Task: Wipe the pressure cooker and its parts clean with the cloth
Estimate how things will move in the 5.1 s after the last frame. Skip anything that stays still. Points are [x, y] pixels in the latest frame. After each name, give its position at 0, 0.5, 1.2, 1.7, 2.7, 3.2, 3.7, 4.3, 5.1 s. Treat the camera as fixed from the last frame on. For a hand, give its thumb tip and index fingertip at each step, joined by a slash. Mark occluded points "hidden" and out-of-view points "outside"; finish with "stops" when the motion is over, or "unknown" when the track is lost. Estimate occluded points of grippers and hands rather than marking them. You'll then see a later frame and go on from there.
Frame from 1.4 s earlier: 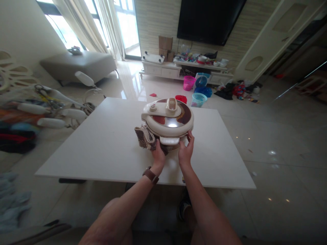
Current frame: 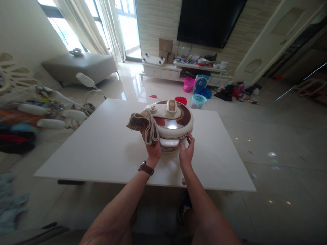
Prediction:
brown patterned cloth: [144, 125] [139, 127] [163, 152] [194, 121] [181, 122] [192, 133] [184, 145] [170, 141] [176, 153]
left hand: [159, 134]/[146, 126] [145, 131]/[145, 127] [146, 143]/[159, 143] [159, 142]/[161, 148] [150, 139]/[152, 138] [146, 135]/[145, 131] [149, 133]/[148, 126] [144, 134]/[146, 128] [143, 134]/[147, 130]
right hand: [181, 142]/[187, 133] [181, 143]/[187, 133] [176, 159]/[169, 152] [182, 134]/[187, 128] [179, 140]/[177, 123] [185, 140]/[187, 136] [179, 146]/[179, 141] [165, 159]/[164, 140] [172, 153]/[170, 151]

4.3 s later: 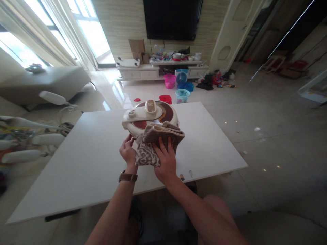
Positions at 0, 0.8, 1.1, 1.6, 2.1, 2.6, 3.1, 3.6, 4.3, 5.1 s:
brown patterned cloth: [157, 142] [167, 152] [156, 159] [177, 141] [173, 146] [161, 153] [164, 151] [168, 149] [172, 137] [188, 134]
left hand: [130, 141]/[131, 134] [129, 141]/[132, 137] [126, 141]/[131, 138] [128, 141]/[132, 137] [129, 142]/[132, 136] [129, 142]/[132, 136] [130, 141]/[133, 135] [130, 141]/[133, 136] [130, 141]/[133, 135] [161, 141]/[166, 147]
right hand: [157, 161]/[152, 143] [162, 153]/[161, 152] [152, 157]/[152, 156] [172, 143]/[172, 141] [167, 149]/[168, 146] [161, 150]/[160, 149] unknown

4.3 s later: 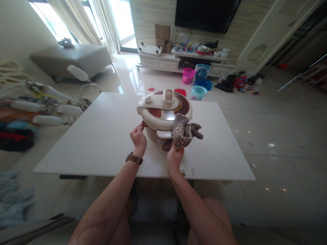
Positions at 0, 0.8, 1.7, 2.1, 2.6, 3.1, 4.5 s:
brown patterned cloth: [183, 132] [200, 132] [199, 129] [194, 129] [190, 126] [184, 109] [205, 154]
beige pressure cooker body: [166, 131] [166, 131] [151, 137] [150, 137] [151, 134] [149, 134] [154, 129]
round pressure cooker lid: [166, 109] [166, 109] [150, 114] [150, 115] [150, 111] [151, 112] [159, 106]
left hand: [142, 127]/[145, 122] [173, 133]/[175, 140] [114, 129]/[120, 132] [123, 128]/[128, 128] [116, 118]/[125, 120] [124, 127]/[128, 123] [143, 129]/[139, 119]
right hand: [175, 140]/[176, 136] [194, 133]/[196, 131] [195, 132]/[196, 129] [189, 131]/[190, 129] [187, 129]/[189, 126] [181, 105]/[177, 106] [195, 112]/[198, 109]

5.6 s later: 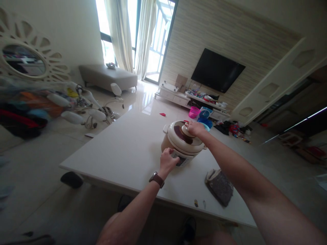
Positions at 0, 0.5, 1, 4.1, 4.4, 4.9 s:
brown patterned cloth: [220, 186] [220, 186] [220, 186] [222, 184] [224, 179] [196, 164]
beige pressure cooker body: [179, 151] [174, 150] [156, 137] [158, 129] stops
round pressure cooker lid: [185, 136] [181, 136] [160, 124] [191, 158] [190, 162] [191, 167]
left hand: [177, 158]/[174, 153] [181, 164]/[172, 148] [162, 147]/[152, 140] [178, 154]/[175, 153] [178, 156]/[174, 155] [181, 161]/[178, 158]

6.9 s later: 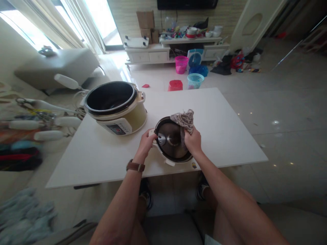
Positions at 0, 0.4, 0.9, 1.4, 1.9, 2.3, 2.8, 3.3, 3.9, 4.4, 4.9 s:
brown patterned cloth: [184, 122] [171, 131] [174, 132] [174, 134] [172, 134] stops
left hand: [157, 136]/[158, 131] [158, 137]/[159, 131] [158, 136]/[159, 132] [157, 137]/[157, 132] [156, 137]/[156, 133] [154, 140]/[154, 133] [154, 140]/[153, 133] stops
right hand: [183, 129]/[182, 126] [172, 143]/[165, 132] [178, 140]/[175, 134] [178, 143]/[174, 140] [175, 143]/[170, 136] [172, 147]/[167, 138] [172, 147]/[167, 139] [172, 146]/[167, 138] [174, 143]/[171, 137] stops

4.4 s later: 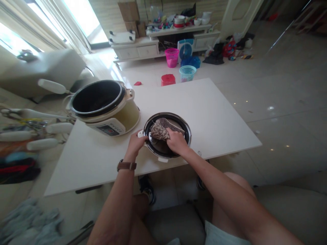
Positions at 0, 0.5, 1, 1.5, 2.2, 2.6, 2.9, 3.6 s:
brown patterned cloth: [164, 129] [164, 130] [166, 129] [167, 129] [169, 129] [168, 129] [184, 114] [166, 128]
left hand: [148, 137]/[148, 133] [148, 138]/[148, 133] [149, 135]/[149, 130] [147, 130]/[148, 131] [148, 130]/[148, 130] [148, 130]/[149, 129] [148, 129]/[149, 129] [146, 128]/[150, 130]
right hand: [169, 138]/[166, 133] [168, 138]/[165, 132] [168, 136]/[164, 124] [173, 140]/[164, 130] [176, 137]/[169, 129] [172, 128]/[167, 124] [186, 118]/[184, 113] [167, 136]/[163, 129]

